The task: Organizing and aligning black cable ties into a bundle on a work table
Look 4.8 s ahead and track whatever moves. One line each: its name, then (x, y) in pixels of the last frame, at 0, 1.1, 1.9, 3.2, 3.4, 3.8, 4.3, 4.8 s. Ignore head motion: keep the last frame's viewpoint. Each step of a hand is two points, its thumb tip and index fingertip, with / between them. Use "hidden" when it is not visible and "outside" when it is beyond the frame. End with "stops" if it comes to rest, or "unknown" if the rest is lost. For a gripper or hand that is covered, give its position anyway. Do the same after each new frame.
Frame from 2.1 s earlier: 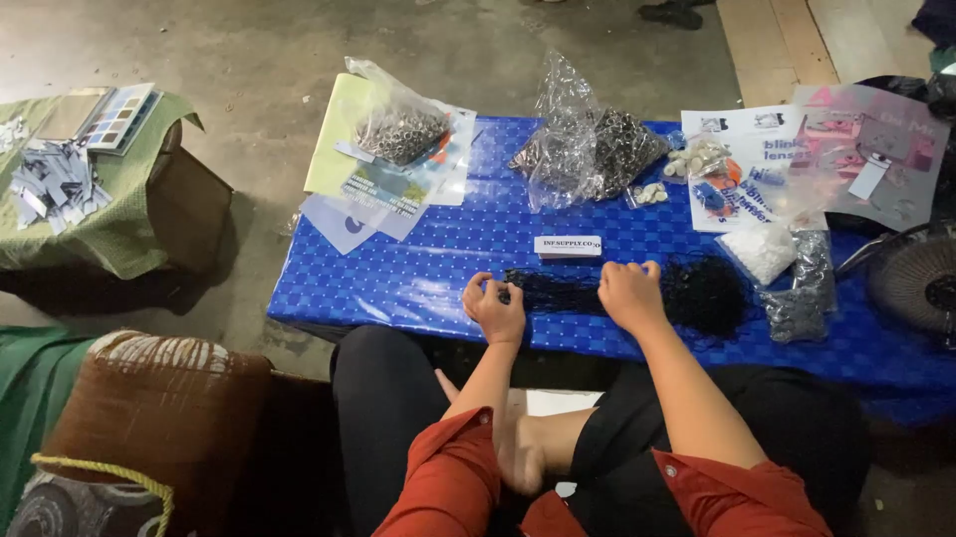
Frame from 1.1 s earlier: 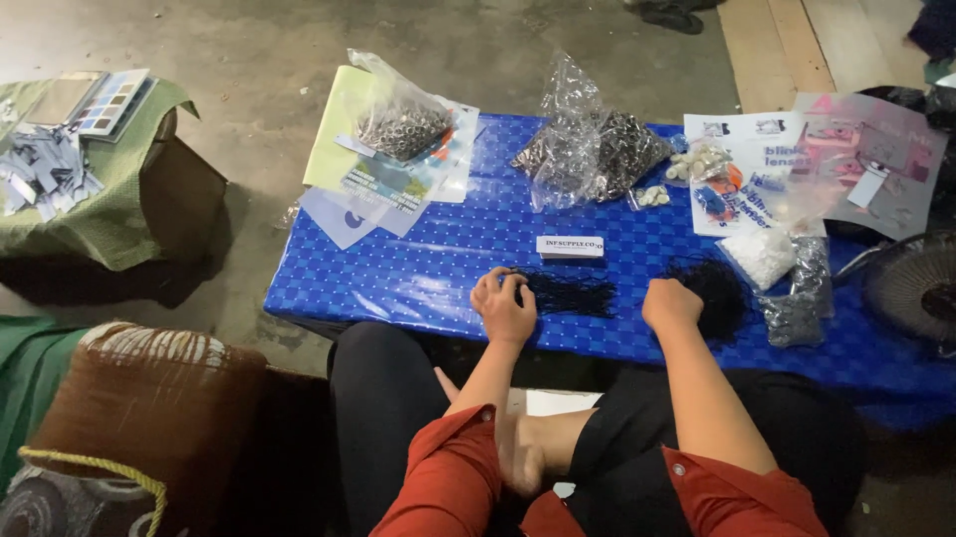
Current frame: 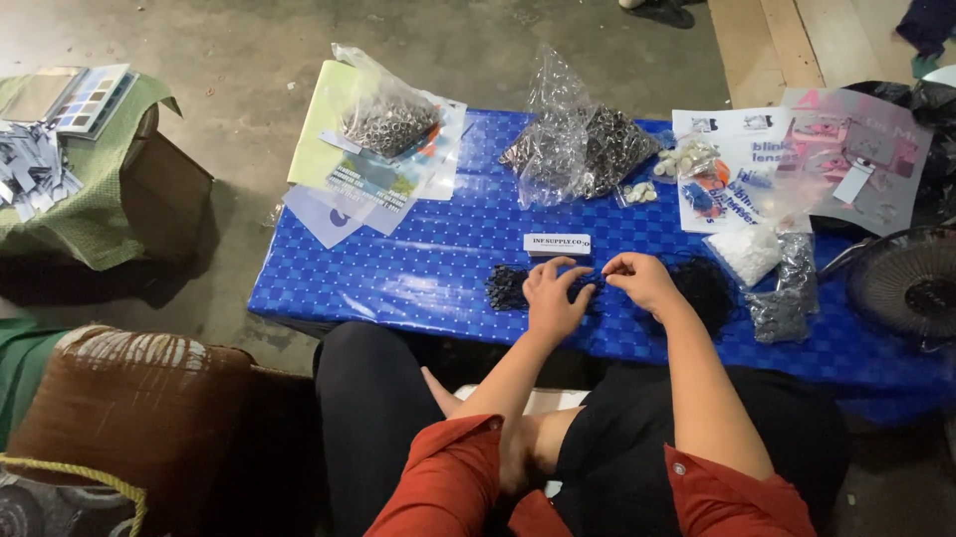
black cable tie: (597, 274) (552, 275) hidden hidden hidden hidden hidden hidden
black cable tie: hidden hidden (621, 273) (553, 299) (556, 298) (543, 304) (541, 277) (550, 286)
left hand: (588, 289)/(588, 274) (502, 274)/(503, 271) (500, 277)/(503, 275) (532, 299)/(527, 297) (532, 298)/(528, 296) (535, 301)/(534, 300) (495, 276)/(494, 278) (504, 285)/(503, 284)
right hand: (608, 277)/(601, 273) (607, 277)/(600, 279) (627, 274)/(618, 271) (562, 301)/(555, 293) (568, 297)/(560, 292) (544, 304)/(542, 306) (588, 272)/(588, 279) (596, 288)/(603, 300)

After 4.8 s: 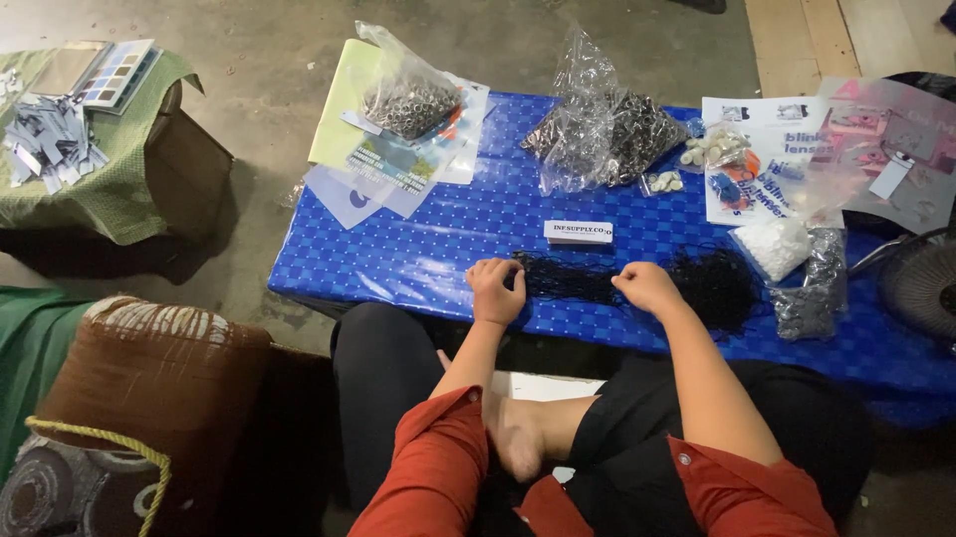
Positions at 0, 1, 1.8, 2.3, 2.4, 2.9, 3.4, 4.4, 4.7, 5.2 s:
black cable tie: hidden (565, 292) (561, 272) (565, 284) (567, 286) hidden hidden hidden hidden hidden
black cable tie: hidden hidden hidden hidden hidden hidden hidden (602, 267) (596, 270) (574, 270)
left hand: (521, 272)/(520, 271) (556, 295)/(555, 279) (531, 278)/(527, 277) (519, 278)/(516, 281) (521, 284)/(515, 287) (520, 286)/(515, 284) (520, 281)/(520, 273) (599, 269)/(596, 266) (600, 277)/(595, 270) (550, 273)/(547, 272)
right hand: (614, 278)/(621, 291) (566, 287)/(566, 292) (594, 272)/(593, 272) (612, 286)/(614, 296) (613, 286)/(617, 298) (633, 273)/(640, 284) (662, 274)/(664, 273) (605, 271)/(601, 263) (599, 274)/(593, 267) (607, 277)/(601, 278)

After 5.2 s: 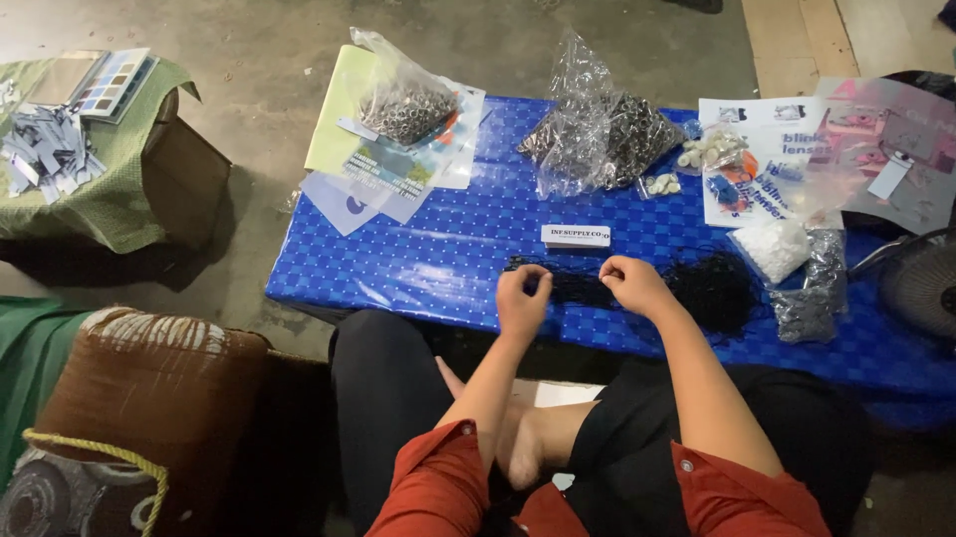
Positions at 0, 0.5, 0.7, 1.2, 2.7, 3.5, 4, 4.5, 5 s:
black cable tie: (572, 274) (560, 288) (559, 289) hidden hidden hidden hidden hidden hidden
black cable tie: hidden hidden hidden (584, 274) (558, 280) hidden hidden hidden hidden
black cable tie: hidden hidden hidden hidden hidden (674, 265) (647, 283) (627, 272) (626, 267)
left hand: (547, 278)/(545, 276) (509, 287)/(510, 283) (508, 291)/(509, 288) (559, 288)/(564, 278) (507, 280)/(506, 278) (504, 280)/(504, 281) (517, 284)/(526, 282) (621, 282)/(620, 270) (621, 274)/(625, 269)
right hand: (606, 281)/(599, 281) (614, 290)/(610, 297) (613, 290)/(608, 297) (602, 280)/(591, 261) (616, 285)/(609, 287) (688, 263)/(675, 261) (649, 284)/(646, 286) (637, 269)/(630, 258) (633, 272)/(629, 267)

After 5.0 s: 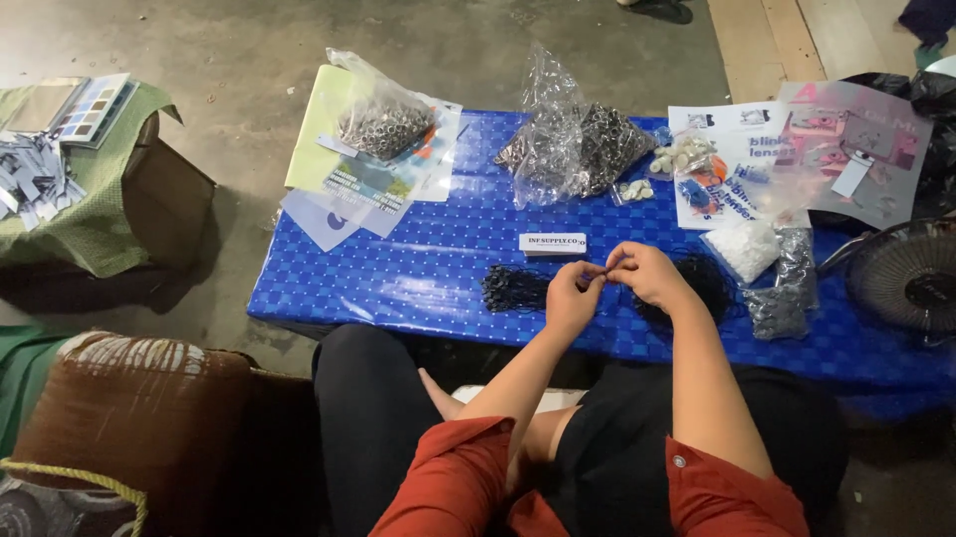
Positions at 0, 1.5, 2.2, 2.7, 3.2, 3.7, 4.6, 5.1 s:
black cable tie: (603, 272) (543, 274) hidden hidden hidden hidden hidden hidden
black cable tie: hidden hidden (573, 279) (566, 283) (538, 283) (541, 287) hidden hidden
left hand: (599, 278)/(603, 273) (492, 280)/(493, 275) (563, 291)/(561, 270) (563, 282)/(562, 275) (490, 287)/(490, 282) stops
right hand: (610, 276)/(606, 271) (604, 277)/(596, 278) (583, 279)/(576, 277) (577, 290)/(570, 283) (586, 285)/(583, 292) (591, 290)/(592, 296) (631, 282)/(628, 291) (619, 282)/(614, 283)

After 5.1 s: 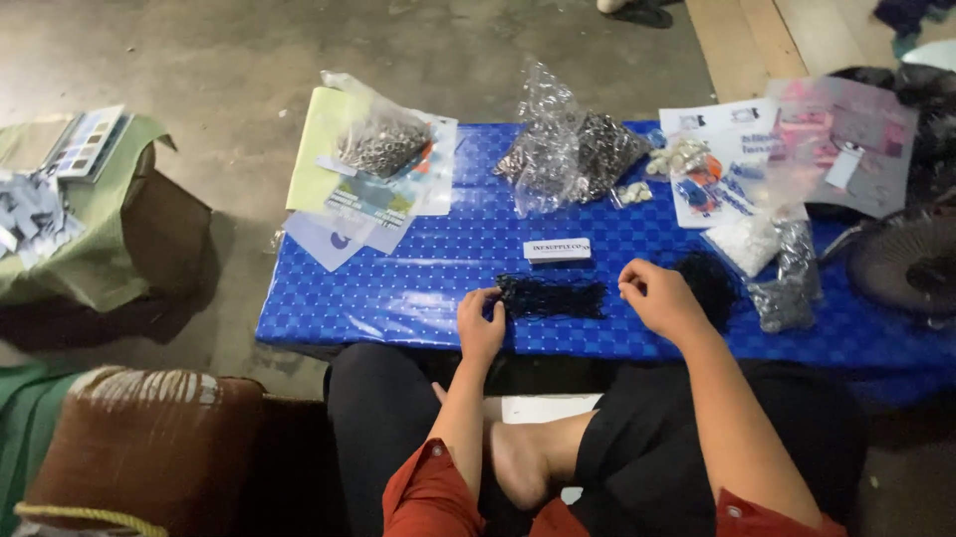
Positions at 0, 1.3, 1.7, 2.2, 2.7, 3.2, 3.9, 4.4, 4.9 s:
black cable tie: (618, 283) (551, 296) (553, 297) hidden hidden hidden hidden hidden hidden
black cable tie: hidden hidden hidden hidden (643, 285) (574, 295) (558, 294) (554, 285) (552, 285)
left hand: (497, 304)/(499, 294) (510, 296)/(511, 294) (503, 299)/(504, 295) (501, 297)/(503, 289) (523, 306)/(529, 299) (550, 314)/(553, 297) (532, 296)/(535, 294) (503, 288)/(502, 284) (502, 284)/(503, 281)
right hand: (626, 290)/(621, 291) (591, 298)/(592, 302) (603, 297)/(604, 302) (644, 291)/(639, 291) (642, 298)/(639, 299) (582, 297)/(581, 298) (586, 292)/(591, 298) (610, 287)/(608, 293) (603, 285)/(604, 288)

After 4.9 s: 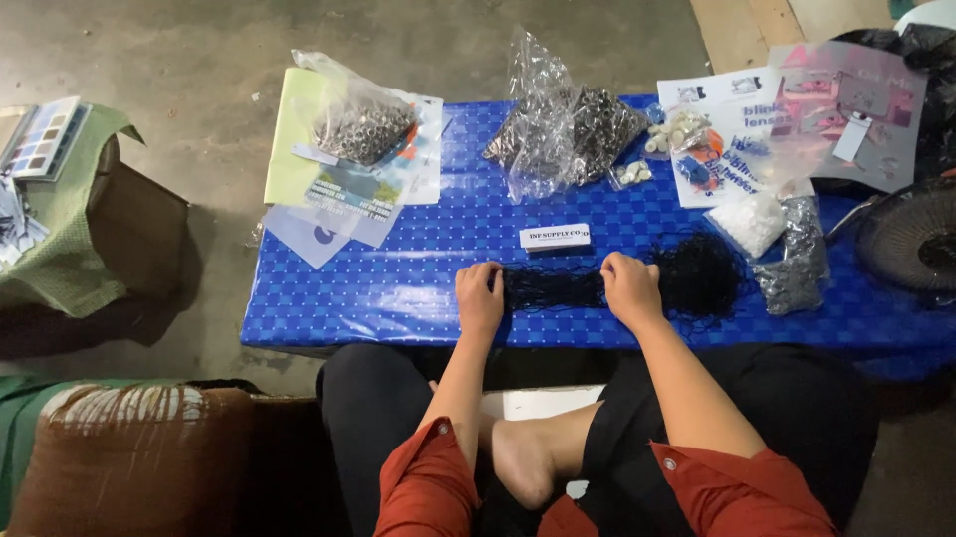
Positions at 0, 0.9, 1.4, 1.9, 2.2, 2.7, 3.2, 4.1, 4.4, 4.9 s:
black cable tie: hidden (636, 264) (589, 270) (553, 295) (548, 299) (544, 289) (537, 284) hidden hidden hidden
black cable tie: hidden hidden hidden hidden hidden hidden hidden hidden (638, 267) (560, 285)
left hand: (499, 273)/(500, 270) (518, 290)/(527, 281) (523, 296)/(532, 288) (549, 309)/(548, 301) (548, 308)/(547, 305) (532, 296)/(531, 296) (513, 288)/(506, 293) (495, 284)/(495, 283) (492, 286)/(493, 281) (540, 303)/(539, 291)
right hand: (604, 270)/(605, 272) (636, 272)/(634, 270) (593, 269)/(591, 267) (556, 297)/(550, 281) (555, 298)/(545, 294) (561, 294)/(549, 281) (573, 280)/(569, 283) (658, 258)/(649, 256) (636, 278)/(637, 279) (565, 285)/(561, 286)

